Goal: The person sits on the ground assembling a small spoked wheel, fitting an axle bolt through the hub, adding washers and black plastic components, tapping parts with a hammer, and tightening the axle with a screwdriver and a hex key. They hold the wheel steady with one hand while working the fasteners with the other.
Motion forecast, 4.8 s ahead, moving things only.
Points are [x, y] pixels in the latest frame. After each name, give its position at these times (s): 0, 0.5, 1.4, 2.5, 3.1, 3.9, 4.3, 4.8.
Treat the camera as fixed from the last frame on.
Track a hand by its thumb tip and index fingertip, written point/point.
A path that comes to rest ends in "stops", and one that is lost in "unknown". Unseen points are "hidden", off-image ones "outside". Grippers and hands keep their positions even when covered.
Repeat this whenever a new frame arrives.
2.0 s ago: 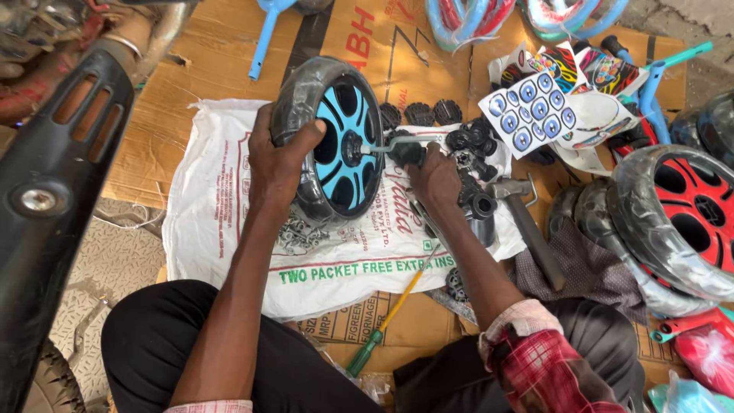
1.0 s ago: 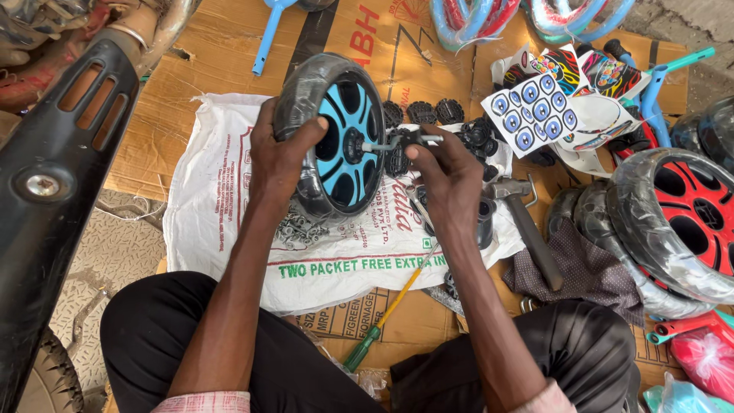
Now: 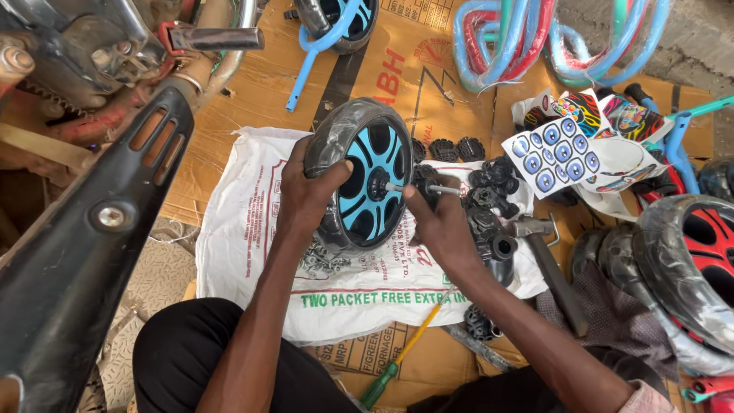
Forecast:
blue-spoked black wheel with crank axle: [359, 174] [377, 193] [404, 189] [381, 184] [400, 172] [404, 210] [431, 183] [419, 198]
black plastic axle bushing: [422, 187] [442, 218] hidden [424, 194] [442, 186] [442, 222] [467, 195] [455, 210]
red-spoked black wheel: [696, 266] [696, 266] [696, 266] [696, 266] [696, 266] [645, 241] [632, 229] [632, 229]
left hand: [347, 165]/[332, 142] [382, 198]/[348, 159] [406, 207]/[379, 153] [374, 176]/[357, 155] [390, 167]/[374, 152] [399, 194]/[393, 189] [433, 157]/[421, 160] [416, 186]/[403, 164]
right hand: [409, 194]/[425, 189] [439, 194]/[429, 213] [442, 236]/[455, 228] [409, 186]/[418, 177] [666, 198]/[682, 185] outside outside outside

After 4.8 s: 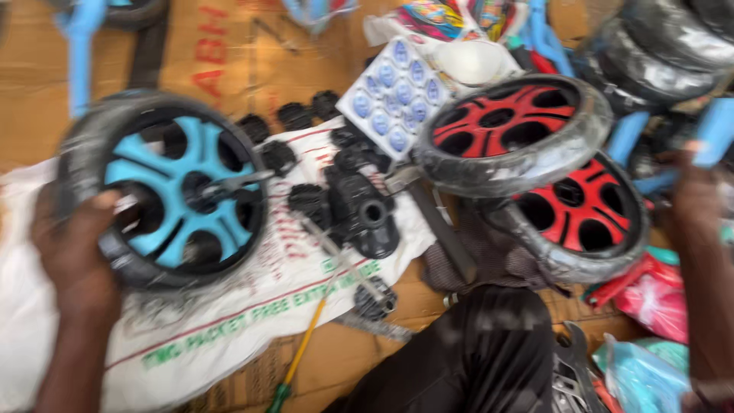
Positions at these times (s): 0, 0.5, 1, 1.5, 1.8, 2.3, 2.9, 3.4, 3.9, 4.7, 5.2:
blue-spoked black wheel with crank axle: [166, 192] [130, 216] outside [85, 232] [123, 219] outside [166, 46] [165, 71] [171, 65] [143, 43] [148, 56]
black plastic axle bushing: [229, 192] [189, 216] [193, 212] [196, 209] [198, 207] hidden hidden hidden hidden hidden hidden
blue U-shaped fork tube: [677, 161] [546, 218] outside outside outside [139, 287] [104, 253] [74, 261] outside [15, 275] [11, 278]
left hand: [110, 183]/[90, 152] outside/[36, 192] outside outside outside [36, 232]/[57, 214] [69, 205]/[85, 200] [43, 208]/[55, 187] outside outside outside
right hand: [656, 150]/[653, 147] [693, 254]/[628, 221] outside/[13, 252] [184, 233]/[189, 222] [203, 238]/[237, 215] [449, 34]/[437, 2] [300, 123]/[312, 59] [285, 134]/[302, 87] [309, 123]/[333, 105] [272, 114]/[303, 79] [271, 129]/[293, 87]

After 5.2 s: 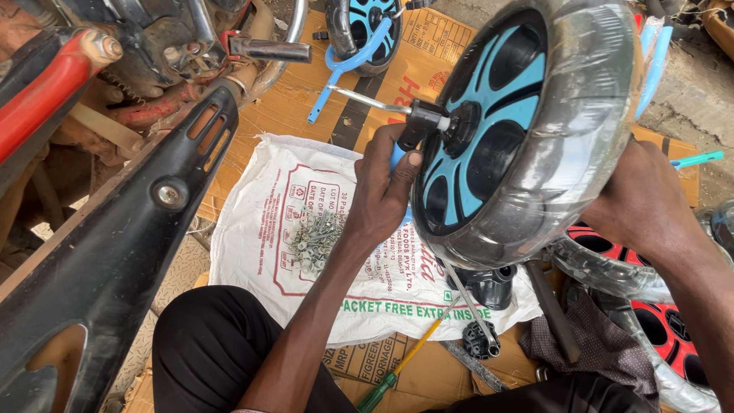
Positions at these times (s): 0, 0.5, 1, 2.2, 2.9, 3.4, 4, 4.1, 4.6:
blue-spoked black wheel with crank axle: [524, 132] [505, 126] [501, 128] [483, 120] [479, 115] [474, 111] [452, 110] [444, 109] [473, 123]
blue U-shaped fork tube: [405, 210] [397, 221] [395, 218] [403, 209] [388, 205] [382, 210] [377, 205] [372, 204] [391, 206]
left hand: [417, 149]/[414, 133] [396, 123]/[407, 151] [391, 126]/[401, 137] [392, 108]/[406, 123] [383, 94]/[413, 106] [387, 86]/[403, 112] [367, 98]/[386, 108] [358, 98]/[379, 110] [386, 109]/[406, 119]
right hand: [551, 189]/[570, 171] [556, 178]/[568, 181] [557, 177]/[564, 171] [506, 171]/[487, 149] [500, 173]/[488, 148] [486, 176]/[467, 141] [487, 154]/[484, 105] [494, 142]/[488, 102] [521, 157]/[522, 147]

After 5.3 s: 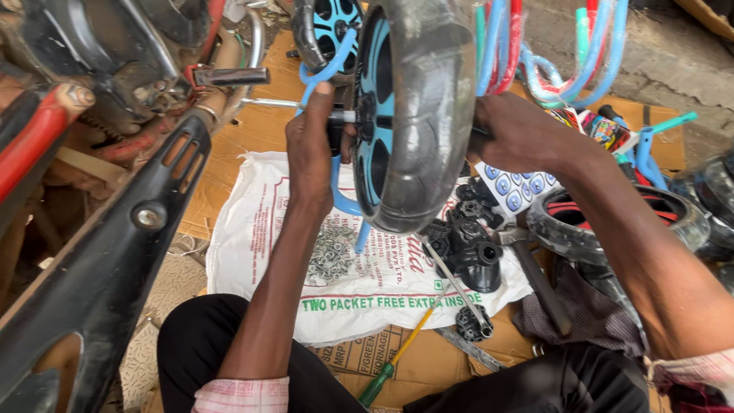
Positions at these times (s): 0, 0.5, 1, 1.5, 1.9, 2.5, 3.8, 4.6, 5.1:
blue-spoked black wheel with crank axle: [413, 115] [395, 128] [399, 122] [395, 136] [399, 123] [410, 121] [429, 127] [433, 126] [427, 96]
hammer with dark handle: [537, 280] [537, 280] [537, 280] [537, 280] [526, 249] [528, 258] [550, 103] [528, 126] [593, 83]
left hand: [318, 77]/[353, 99] [304, 82]/[328, 126] [303, 89]/[331, 121] [300, 90]/[329, 120] [300, 88]/[330, 119] [311, 92]/[338, 124] [328, 94]/[355, 124] [340, 96]/[360, 120] [389, 144]/[382, 128]
right hand: [461, 144]/[456, 136] [441, 136]/[430, 112] [448, 143]/[439, 106] [451, 144]/[449, 97] [536, 231]/[545, 224] [535, 271]/[541, 260] [556, 166]/[560, 92] [539, 179]/[553, 119] [559, 176]/[593, 104]

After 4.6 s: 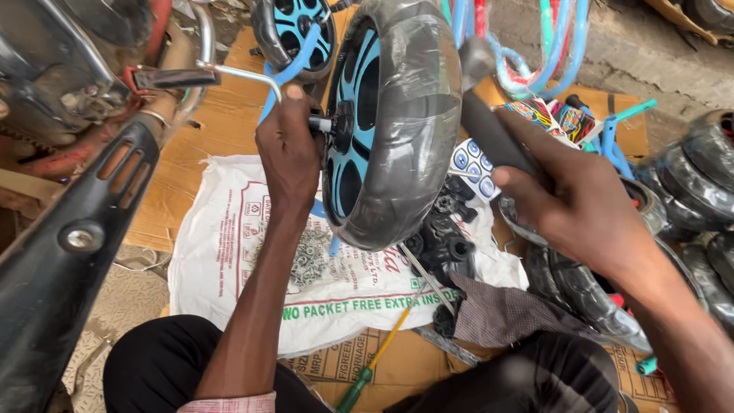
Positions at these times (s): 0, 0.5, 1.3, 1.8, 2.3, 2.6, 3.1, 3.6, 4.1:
blue-spoked black wheel with crank axle: [393, 124] [383, 92] [381, 109] [376, 111] [379, 108] [375, 108] [373, 116] [384, 117] [389, 118]
blue U-shaped fork tube: [320, 211] [320, 206] [320, 198] [321, 196] [319, 196] [320, 193] [321, 196] [328, 200] [336, 202]
hammer with dark handle: [487, 120] [540, 75] [398, 130] [437, 65] [404, 123] [397, 136] [434, 80] [436, 78] [408, 122]
left hand: [291, 94]/[317, 120] [346, 144]/[339, 127] [346, 172]/[340, 153] [344, 171]/[344, 152] [337, 172]/[337, 155] [334, 170]/[335, 152] [339, 173]/[339, 157] [348, 178]/[347, 164] [359, 183]/[349, 172]
right hand: [500, 176]/[512, 113] [518, 174]/[550, 96] [431, 200]/[433, 122] [452, 147]/[480, 68] [439, 186]/[449, 110] [428, 193]/[446, 128] [418, 180]/[448, 100] [432, 151]/[468, 65] [430, 184]/[450, 109]

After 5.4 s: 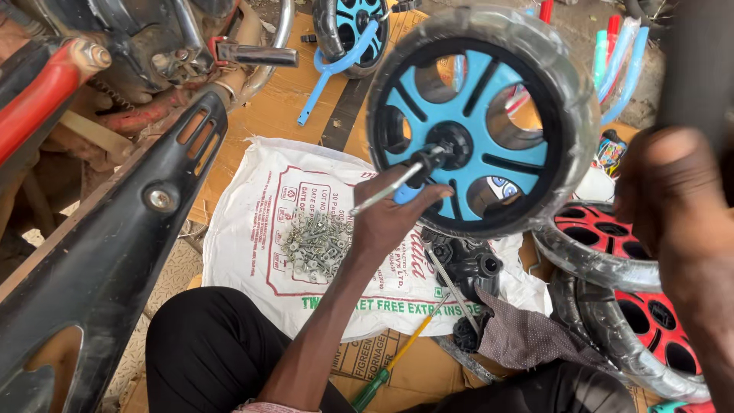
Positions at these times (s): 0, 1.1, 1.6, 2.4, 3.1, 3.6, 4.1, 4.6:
blue-spoked black wheel with crank axle: [479, 124] [472, 128] [474, 130] [476, 131] [453, 123] [514, 258] [428, 140] [468, 158]
black plastic axle bushing: hidden hidden hidden hidden hidden hidden [472, 202] [500, 232]
blue U-shaped fork tube: [407, 193] [398, 192] [398, 195] [400, 190] [381, 219] [409, 228] [438, 238] [467, 250]
hammer with dark handle: [697, 69] [548, 126] [480, 172] [525, 146] [507, 263] outside [722, 206] [563, 177]
left hand: [444, 191]/[434, 170] [438, 188]/[428, 165] [443, 192]/[432, 172] [440, 190]/[430, 173] [414, 187]/[410, 176] [423, 138]/[423, 178] [410, 104]/[405, 113] [473, 144]/[501, 94]
right hand: [579, 180]/[617, 90] [574, 201]/[591, 164] [509, 236]/[522, 163] [539, 214]/[564, 143] [516, 314]/[536, 249] [726, 383]/[708, 365] [655, 229]/[687, 207] [568, 209]/[575, 193]

